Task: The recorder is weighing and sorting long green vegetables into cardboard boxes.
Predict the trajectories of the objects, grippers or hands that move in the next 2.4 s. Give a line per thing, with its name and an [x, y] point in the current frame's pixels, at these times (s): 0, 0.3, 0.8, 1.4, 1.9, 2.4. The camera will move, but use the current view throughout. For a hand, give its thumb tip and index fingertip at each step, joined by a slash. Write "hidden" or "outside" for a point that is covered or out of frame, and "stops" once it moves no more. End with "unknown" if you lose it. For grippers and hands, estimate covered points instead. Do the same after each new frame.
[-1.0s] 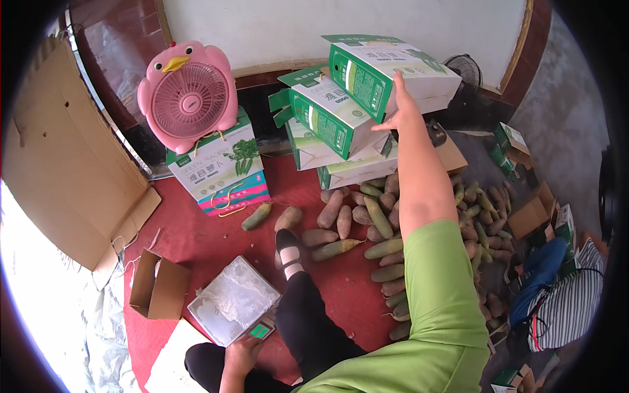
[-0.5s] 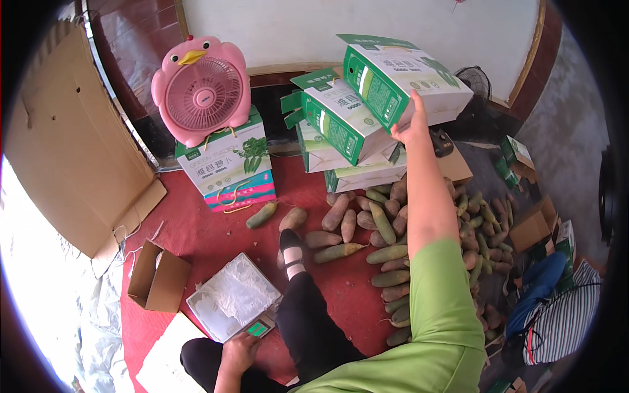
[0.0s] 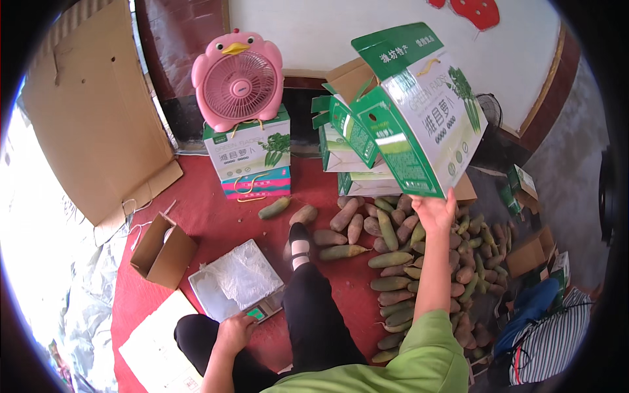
green and white radish gift box: [421, 118] [348, 116] [174, 222] [199, 252] [224, 266] [222, 270]
left hand: [257, 325]/[256, 322] [238, 316]/[230, 295] [121, 249]/[128, 237] [193, 276]/[187, 261] [209, 306]/[213, 294] [200, 299]/[211, 288]
right hand: [452, 188]/[434, 173] [431, 224]/[406, 199] [298, 270]/[274, 265] [251, 299]/[261, 271] [284, 256]/[270, 231] [282, 252]/[276, 253]

